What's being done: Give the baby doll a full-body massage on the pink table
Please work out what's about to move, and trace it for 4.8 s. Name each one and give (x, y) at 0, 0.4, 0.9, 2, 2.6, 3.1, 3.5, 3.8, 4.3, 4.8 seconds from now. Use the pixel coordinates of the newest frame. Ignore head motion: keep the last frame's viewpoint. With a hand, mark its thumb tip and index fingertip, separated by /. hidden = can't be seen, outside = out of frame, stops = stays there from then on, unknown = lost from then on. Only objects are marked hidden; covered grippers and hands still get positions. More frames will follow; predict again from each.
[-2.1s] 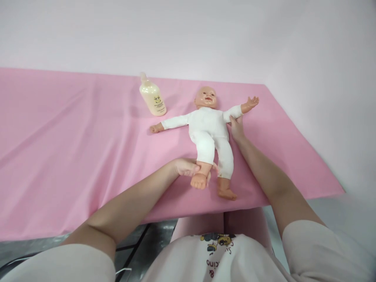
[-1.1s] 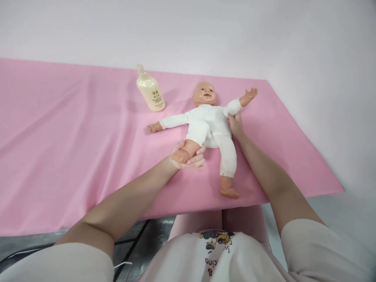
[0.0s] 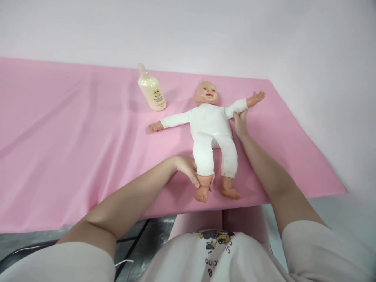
left hand: (192, 194)/(211, 186) (194, 193)/(212, 187) (184, 138)/(197, 151) (188, 169)/(209, 172) (195, 170)/(211, 169) (191, 129)/(197, 139) (192, 129)/(199, 140) (188, 140)/(201, 151) (197, 180)/(206, 177) (173, 140)/(189, 151)
right hand: (233, 112)/(238, 104) (233, 113)/(238, 107) (230, 111)/(232, 105) (235, 113)/(238, 107) (243, 109)/(241, 106) (222, 116)/(221, 108) (219, 118)/(217, 112) (233, 109)/(236, 105) (242, 112)/(238, 109) (241, 108)/(239, 104)

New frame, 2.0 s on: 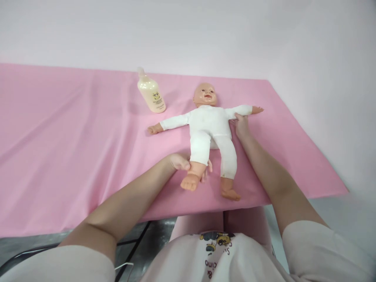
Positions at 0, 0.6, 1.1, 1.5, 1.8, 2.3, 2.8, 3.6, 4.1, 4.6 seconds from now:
left hand: (188, 171)/(208, 173) (195, 171)/(211, 170) (191, 131)/(197, 140) (192, 130)/(198, 141) (187, 141)/(200, 152) (197, 181)/(206, 178) (172, 142)/(188, 153) (187, 138)/(198, 149) (193, 183)/(206, 179) (192, 182)/(202, 180)
right hand: (235, 113)/(237, 107) (242, 110)/(241, 106) (221, 117)/(220, 109) (218, 119)/(216, 113) (233, 110)/(235, 105) (241, 112)/(237, 110) (240, 109)/(238, 105) (218, 119)/(215, 111) (238, 108)/(239, 103) (238, 109)/(241, 104)

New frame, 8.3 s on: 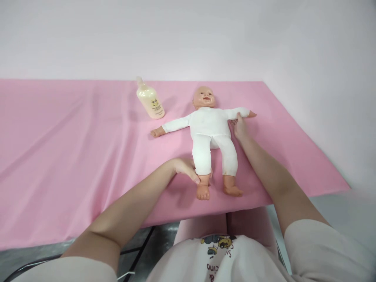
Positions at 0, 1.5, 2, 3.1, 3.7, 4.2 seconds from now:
left hand: (194, 189)/(210, 181) (189, 185)/(207, 182) (191, 197)/(207, 187) (186, 135)/(195, 150) (190, 179)/(204, 180) (199, 184)/(207, 179)
right hand: (238, 112)/(235, 111) (229, 112)/(229, 111) (236, 112)/(231, 112) (218, 122)/(215, 118) (232, 111)/(236, 108) (236, 113)/(241, 107)

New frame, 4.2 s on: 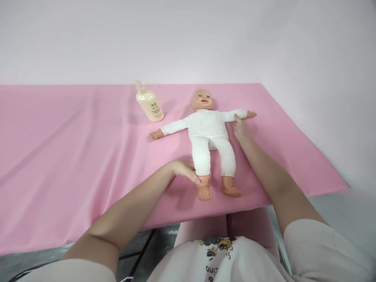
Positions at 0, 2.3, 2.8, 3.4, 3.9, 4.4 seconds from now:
left hand: (198, 186)/(207, 181) (175, 146)/(187, 160) (187, 132)/(191, 147) (191, 186)/(205, 185) unknown
right hand: (234, 115)/(239, 109) (232, 113)/(241, 101) (211, 127)/(209, 120) (240, 113)/(248, 105) (237, 115)/(242, 110) (229, 113)/(235, 104)

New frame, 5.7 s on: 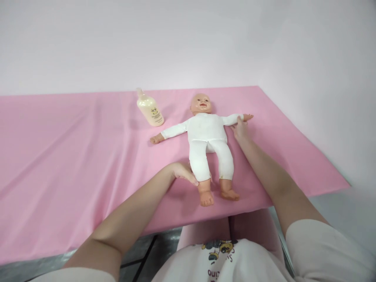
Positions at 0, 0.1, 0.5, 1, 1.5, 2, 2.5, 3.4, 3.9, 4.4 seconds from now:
left hand: (194, 191)/(210, 181) (193, 191)/(210, 181) (175, 174)/(192, 179) (188, 140)/(195, 153) (186, 171)/(198, 181) (194, 192)/(206, 185) (181, 150)/(192, 162) (192, 175)/(204, 182) (198, 184)/(208, 178) (191, 182)/(204, 180)

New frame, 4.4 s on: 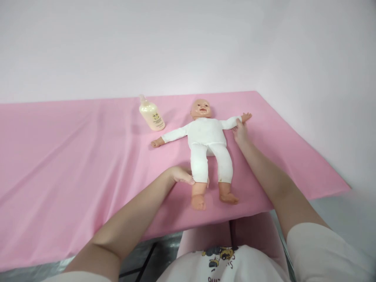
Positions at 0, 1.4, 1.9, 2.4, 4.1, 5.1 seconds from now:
left hand: (191, 185)/(204, 184) (197, 196)/(208, 189) (188, 186)/(203, 188) (175, 140)/(183, 151) (181, 179)/(196, 182) (188, 175)/(202, 183)
right hand: (236, 119)/(242, 113) (239, 118)/(237, 115) (240, 119)/(234, 119) (224, 120)/(223, 113) unknown

